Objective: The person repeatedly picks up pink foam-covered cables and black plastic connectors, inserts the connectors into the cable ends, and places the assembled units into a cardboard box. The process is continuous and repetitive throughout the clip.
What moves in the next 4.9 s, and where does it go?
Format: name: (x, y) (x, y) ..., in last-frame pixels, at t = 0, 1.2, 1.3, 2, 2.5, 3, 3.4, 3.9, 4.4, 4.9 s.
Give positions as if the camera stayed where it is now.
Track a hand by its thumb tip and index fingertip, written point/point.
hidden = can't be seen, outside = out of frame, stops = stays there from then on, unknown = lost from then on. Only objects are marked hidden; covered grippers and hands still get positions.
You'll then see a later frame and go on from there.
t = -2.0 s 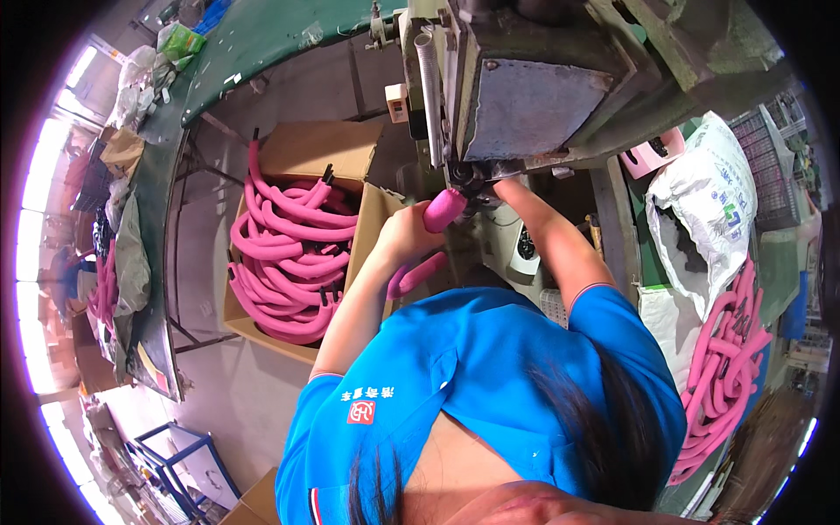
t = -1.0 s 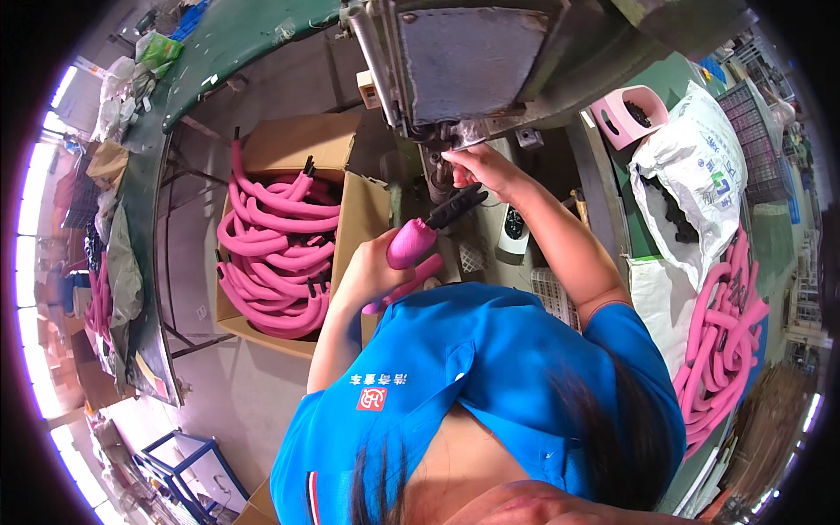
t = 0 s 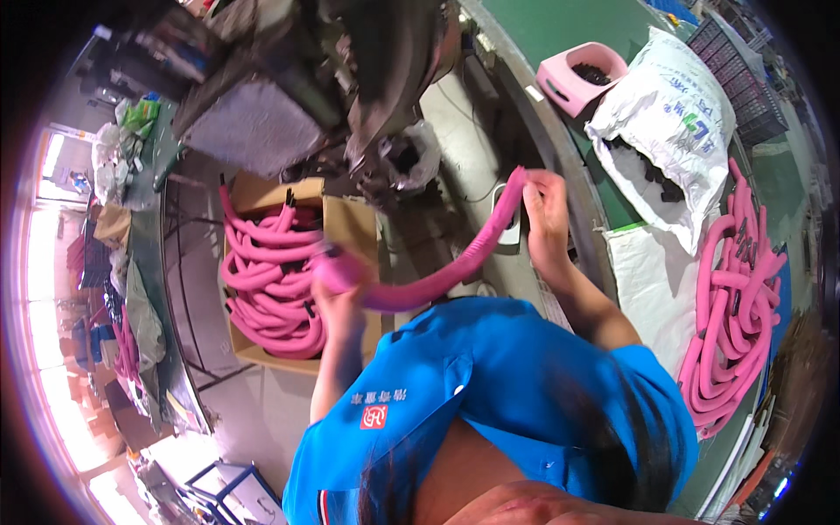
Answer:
pink foam-covered curved tube: (420, 291) (524, 281) (511, 285) (492, 281) (476, 307) (473, 295) (514, 294) (488, 314) (415, 287) (356, 219)
black plastic connector: hidden hidden hidden hidden hidden hidden (586, 236) (537, 267) (440, 239) (375, 178)
left hand: (368, 279)/(350, 260) (545, 322)/(532, 255) (530, 314)/(517, 250) (508, 310)/(486, 234) (465, 299)/(444, 229) (486, 329)/(470, 265) (527, 322)/(523, 262) (506, 335)/(507, 284) (429, 299)/(421, 259) (373, 230)/(353, 192)
right hand: (531, 190)/(530, 178) (480, 343)/(470, 293) (478, 343)/(465, 283) (481, 282)/(512, 253) (579, 178)/(580, 166) (659, 186)/(662, 185) (602, 239)/(574, 218) (541, 267)/(525, 263) (421, 189)/(444, 213) (369, 130)/(369, 117)

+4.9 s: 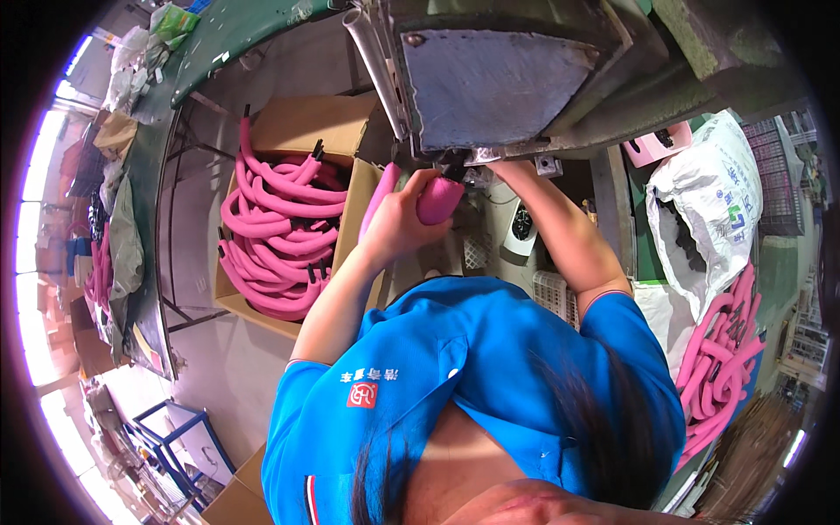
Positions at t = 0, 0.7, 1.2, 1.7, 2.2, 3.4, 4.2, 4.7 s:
pink foam-covered curved tube: (433, 205) (425, 208) (428, 205) (408, 227) (404, 271) (383, 287) (393, 287) (407, 284)
black plastic connector: (457, 165) (463, 163) (464, 162) (456, 178) (442, 232) (410, 239) (423, 243) (437, 240)
left hand: (448, 222)/(438, 174) (447, 220)/(446, 179) (446, 221)/(446, 179) (426, 247)/(431, 196) (416, 296)/(419, 250) (398, 306)/(392, 261) (409, 311)/(402, 261) (421, 307)/(416, 258)
right hand: (470, 114)/(471, 99) (463, 139)/(468, 132) (471, 135)/(476, 129) (479, 139)/(483, 124) (477, 157)/(477, 157) (483, 132)/(492, 123) (468, 160)/(465, 164) (452, 161)/(475, 179)

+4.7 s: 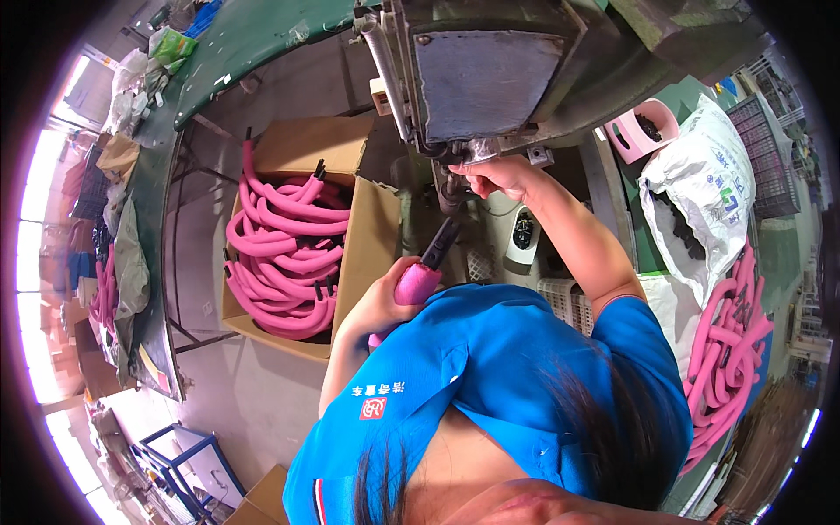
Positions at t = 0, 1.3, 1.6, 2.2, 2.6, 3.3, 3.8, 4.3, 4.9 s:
pink foam-covered curved tube: (415, 286) (421, 319) (400, 310) (281, 274) stops
pink foam-covered curved tube: hidden hidden hidden hidden (693, 326) (576, 334) (487, 334) (487, 293) (504, 288)
black plastic connector: (441, 243) (455, 301) (430, 289) hidden hidden hidden hidden (298, 229) (298, 229)
black plastic connector: hidden hidden hidden hidden hidden hidden hidden (669, 235) (662, 267)
left hand: (430, 308)/(422, 262) (446, 332)/(445, 293) (410, 312)/(405, 291) (374, 267)/(370, 237) (421, 285)/(428, 263) (638, 330)/(651, 308) (526, 358)/(519, 323) (565, 317)/(561, 291) (573, 315)/(571, 294)
right hand: (450, 167)/(473, 182) (434, 252)/(448, 261) (441, 231)/(451, 245) (563, 256)/(555, 267) (663, 384)/(668, 393) (670, 326)/(664, 332) (668, 222)/(673, 222) (664, 249)/(662, 245) (675, 246)/(663, 257)

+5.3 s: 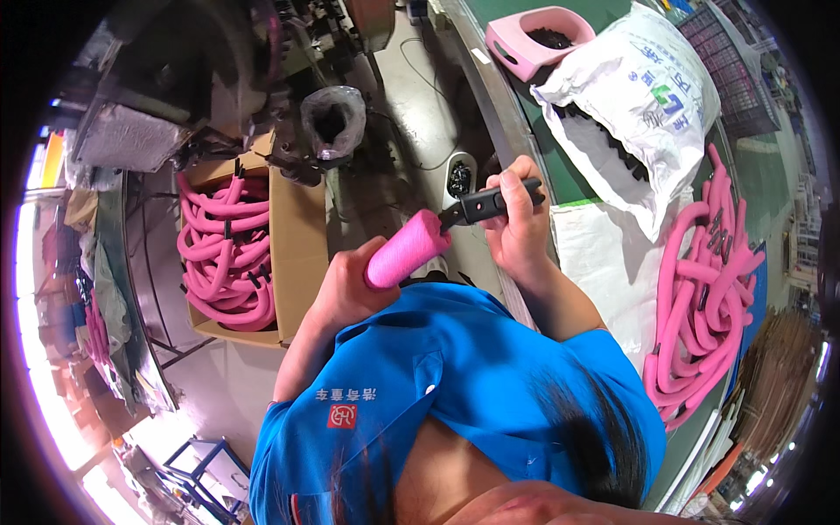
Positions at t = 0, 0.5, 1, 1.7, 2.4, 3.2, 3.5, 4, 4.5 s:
pink foam-covered curved tube: (400, 256) (351, 251) (303, 205) (302, 194) (297, 190) (268, 259) (269, 255) (280, 260) (341, 289)
black plastic connector: (496, 201) (352, 195) (291, 143) (303, 143) (291, 142) (254, 210) (255, 202) (271, 208) (340, 285)
left hand: (395, 285)/(392, 263) (324, 277)/(319, 255) (270, 228)/(264, 207) (264, 216)/(259, 193) (261, 218)/(257, 196) (236, 287)/(230, 270) (237, 283)/(231, 265) (245, 289)/(238, 272) (296, 298)/(290, 278)
right hand: (504, 175)/(504, 189) (342, 167)/(356, 175) (289, 119)/(294, 101) (389, 108)/(386, 113) (378, 144)/(381, 130) (281, 146)/(275, 142) (289, 147)/(281, 139) (312, 116)/(305, 116) (311, 237)/(303, 269)

